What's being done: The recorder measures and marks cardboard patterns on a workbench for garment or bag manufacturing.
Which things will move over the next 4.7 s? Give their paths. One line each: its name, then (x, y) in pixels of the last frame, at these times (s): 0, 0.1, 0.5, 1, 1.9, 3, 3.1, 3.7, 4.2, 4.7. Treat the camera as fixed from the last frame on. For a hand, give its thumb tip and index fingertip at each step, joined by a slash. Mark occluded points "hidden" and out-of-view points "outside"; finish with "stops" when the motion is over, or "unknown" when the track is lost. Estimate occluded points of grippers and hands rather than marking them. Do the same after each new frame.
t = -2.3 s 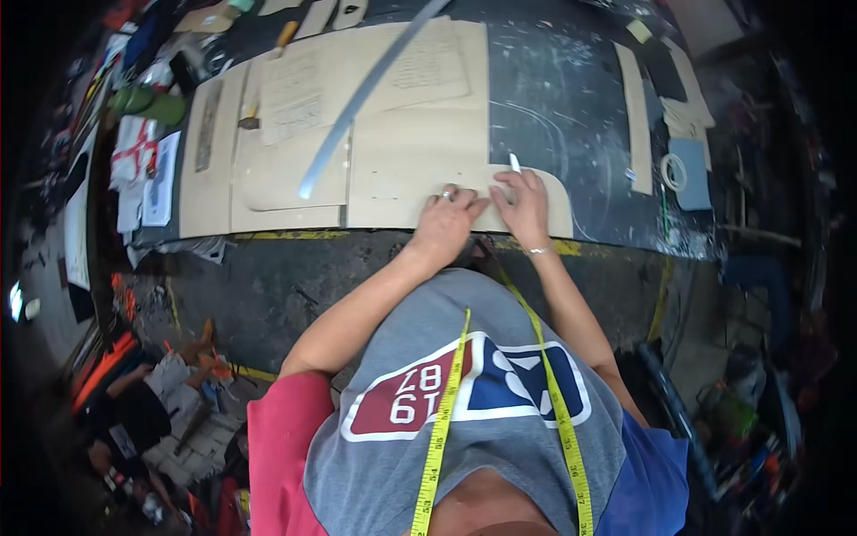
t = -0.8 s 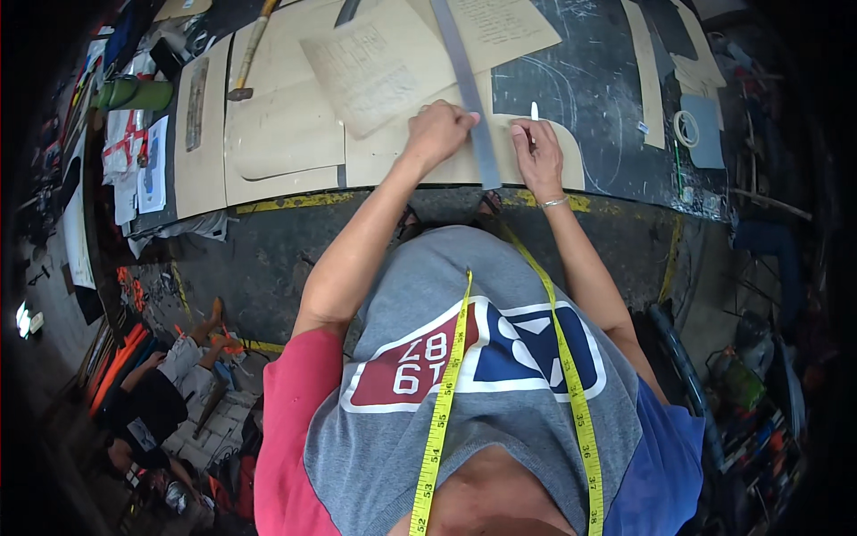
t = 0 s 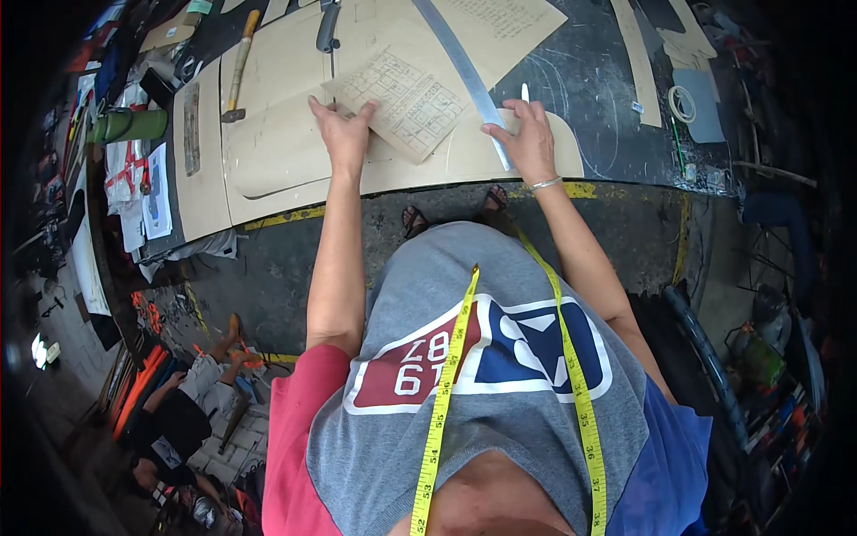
long metal ruler: (459, 60) (454, 59) (452, 49) (447, 84) stops
white marking pen: (525, 94) (521, 94) (524, 94) (595, 126) (678, 182) (699, 177) (694, 170) (578, 195) (461, 227) (428, 234)
cardboard sheet with handwritten notes: (446, 64) (437, 64) (309, 101) (390, 124) (577, 120) (568, 114) (546, 118) (315, 152) (299, 158) (240, 236)
left hand: (371, 102)/(320, 98) (378, 103)/(345, 88) (202, 186)/(193, 176) (243, 157)/(241, 156) (471, 134)/(482, 93) (460, 117)/(459, 75) (421, 119)/(412, 78) (261, 159)/(248, 134) (237, 180)/(229, 157) (235, 174)/(238, 154)
right hand: (493, 128)/(513, 108) (490, 128)/(511, 111) (489, 121)/(511, 110) (609, 116)/(562, 102) (669, 168)/(675, 166) (689, 164)/(690, 158) (679, 157)/(683, 151) (462, 189)/(472, 179) (446, 232)/(460, 209) (418, 231)/(428, 248)

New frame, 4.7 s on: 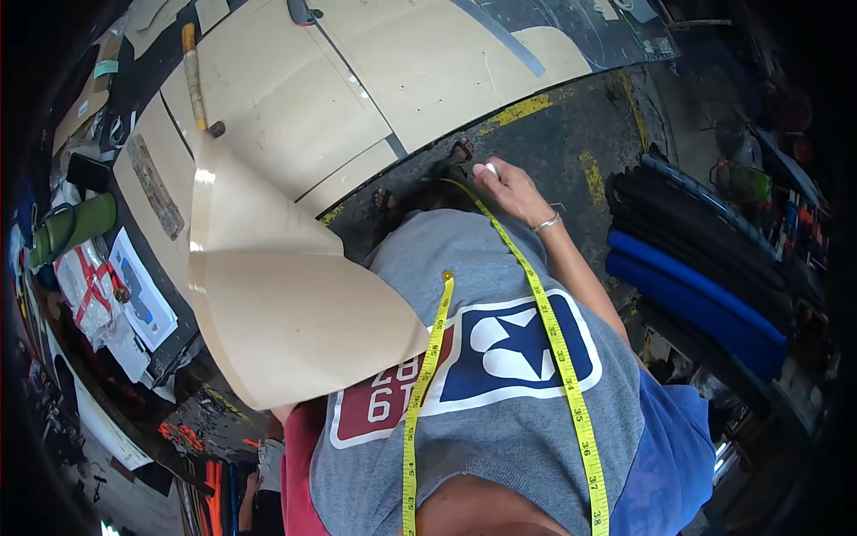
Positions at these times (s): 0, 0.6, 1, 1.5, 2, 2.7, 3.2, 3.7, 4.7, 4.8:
white marking pen: (490, 170) (501, 133) (510, 123) (513, 117) (511, 116) (517, 115) (521, 123) (500, 54) outside outside
cardboard sheet with handwritten notes: (274, 275) (339, 124) (343, 122) (349, 120) (350, 118) (352, 126) (351, 125) (349, 125) outside outside
left hand: (230, 211)/(222, 190) (233, 176)/(215, 146) (256, 179)/(232, 159) (415, 173)/(379, 116) (416, 170)/(377, 120) (426, 171)/(379, 120) (411, 166)/(379, 119) (410, 166)/(382, 119) (385, 120)/(338, 85) (377, 110)/(335, 82)
right hand: (481, 170)/(493, 184) (484, 123)/(480, 135) (479, 117)/(500, 126) (484, 110)/(503, 117) (486, 107)/(503, 115) (492, 107)/(508, 115) (498, 114)/(513, 123) (477, 60)/(497, 58) outside outside

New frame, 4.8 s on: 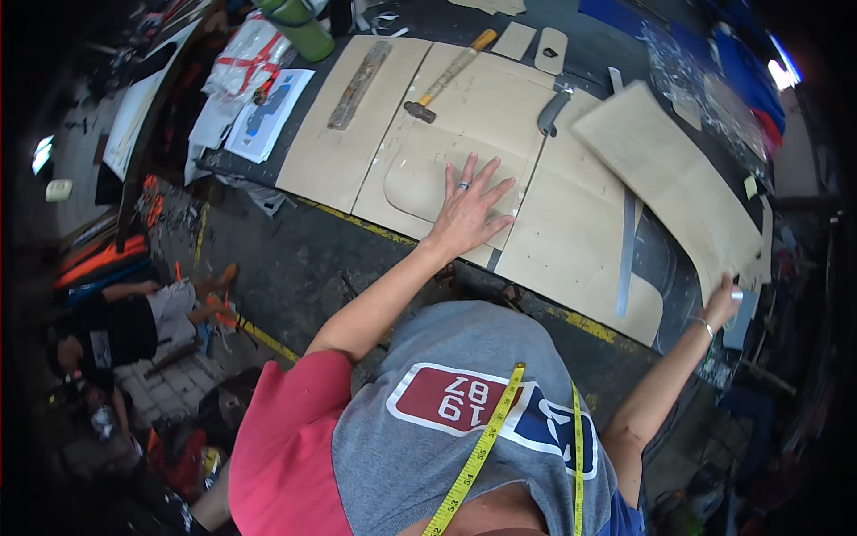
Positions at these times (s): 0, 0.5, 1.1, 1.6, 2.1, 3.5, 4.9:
white marking pen: (737, 295) (728, 295) (422, 148) (382, 121) (367, 80) (598, 224) (584, 319)
cardboard sheet with handwritten notes: (683, 181) (700, 197) stops
plain rectangular cardboard pattern: (348, 123) (348, 123) (348, 123) (360, 108) (320, 100) (540, 294) (493, 238)
rusty flat metal bar: (359, 84) (359, 84) (373, 76) (370, 76) (362, 57) (350, 66) (350, 66)
left hand: (514, 225)/(514, 181) (411, 176)/(401, 152) (376, 110)/(366, 82) (369, 110)/(364, 84) (359, 81)/(354, 50) (505, 255)/(525, 177) (486, 242)/(507, 213)
right hand: (730, 274)/(727, 286) (729, 275)/(723, 288) (402, 145)/(409, 152) (372, 135)/(383, 127) (368, 105)/(372, 84) (584, 243)/(605, 239) (570, 300)/(576, 320)

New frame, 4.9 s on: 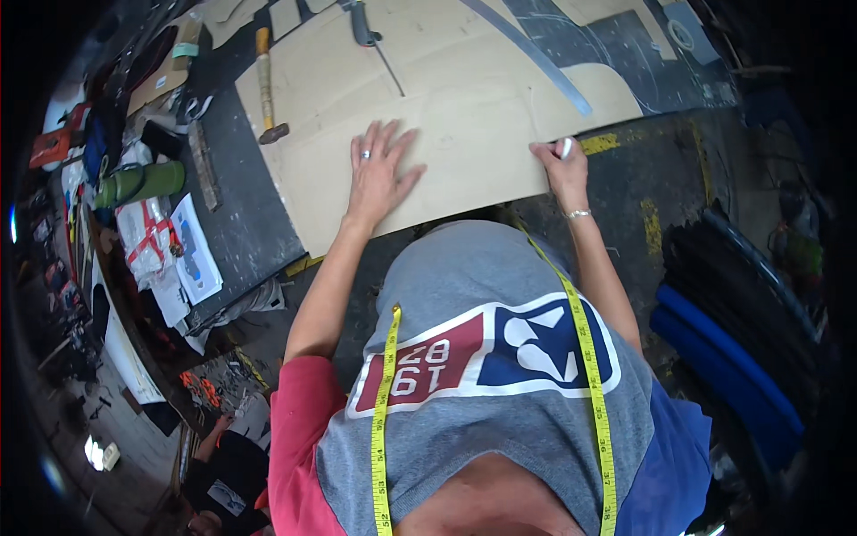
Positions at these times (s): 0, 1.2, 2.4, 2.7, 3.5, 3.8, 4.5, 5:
white marking pen: (565, 149) (567, 147) (574, 148) (565, 148) (568, 147) (567, 148) (582, 133) (431, 126)
right hand: (537, 146)/(559, 156) (534, 144)/(559, 151) (546, 141)/(572, 147) (536, 147)/(558, 151) (539, 145)/(562, 148) (541, 145)/(564, 148) (568, 120)/(574, 132) (434, 132)/(432, 123)

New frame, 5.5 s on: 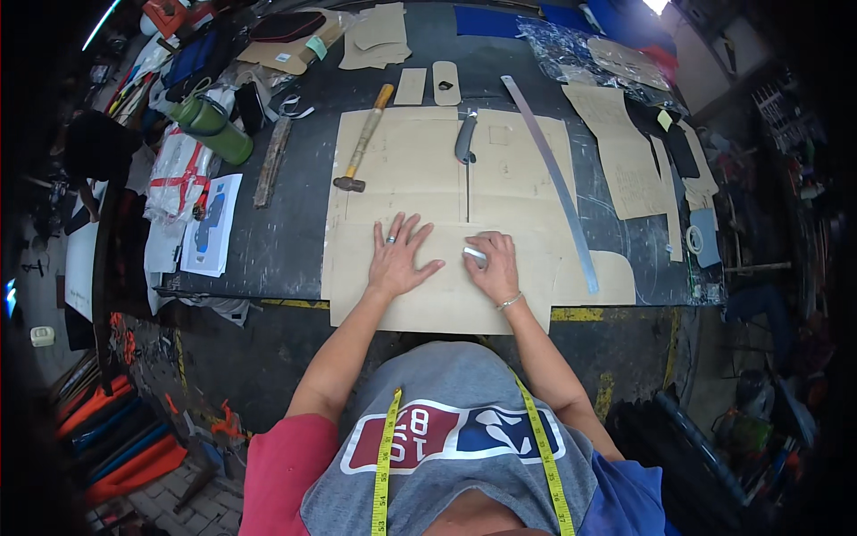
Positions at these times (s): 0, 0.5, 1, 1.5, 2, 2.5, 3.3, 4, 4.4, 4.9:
wooden-handled hammer: (366, 135) (366, 135) (366, 135) (366, 135) (366, 135) (366, 135) (365, 130) (402, 121) (437, 222) (445, 231)

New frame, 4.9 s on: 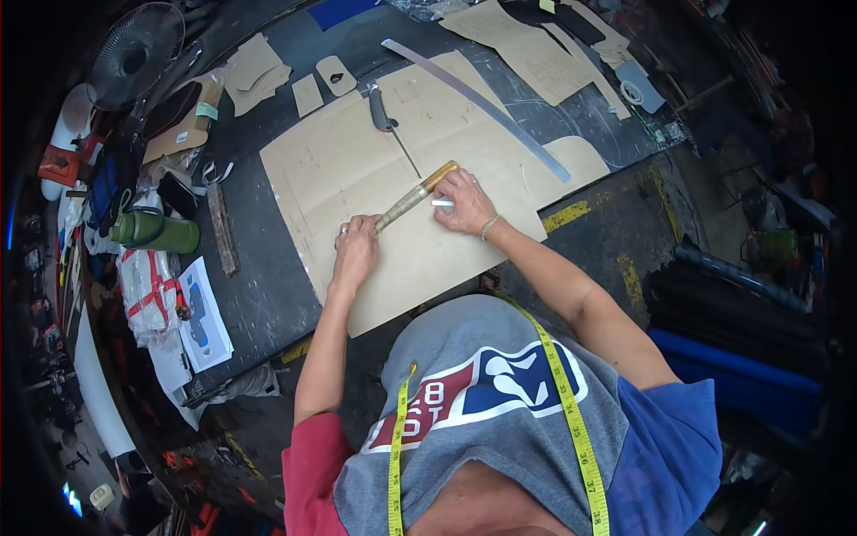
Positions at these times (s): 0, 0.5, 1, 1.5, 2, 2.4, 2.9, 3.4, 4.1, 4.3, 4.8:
left hand: (377, 240)/(381, 217) (391, 238)/(387, 214) (393, 237)/(388, 214) (396, 240)/(377, 215) (395, 233)/(369, 214) (603, 182)/(606, 148) (602, 221)/(609, 190) (591, 239)/(599, 206) (593, 247)/(598, 221) (594, 248)/(597, 223) (594, 254)/(600, 227)
right hand: (444, 211)/(447, 198) (449, 205)/(453, 191) (452, 203)/(453, 189) (449, 194)/(449, 188) (443, 194)/(441, 191) (408, 262)/(394, 267) (401, 312)/(383, 311) (380, 338)/(357, 335) (387, 339)/(371, 342) (390, 348)/(374, 357) (391, 342)/(364, 344)

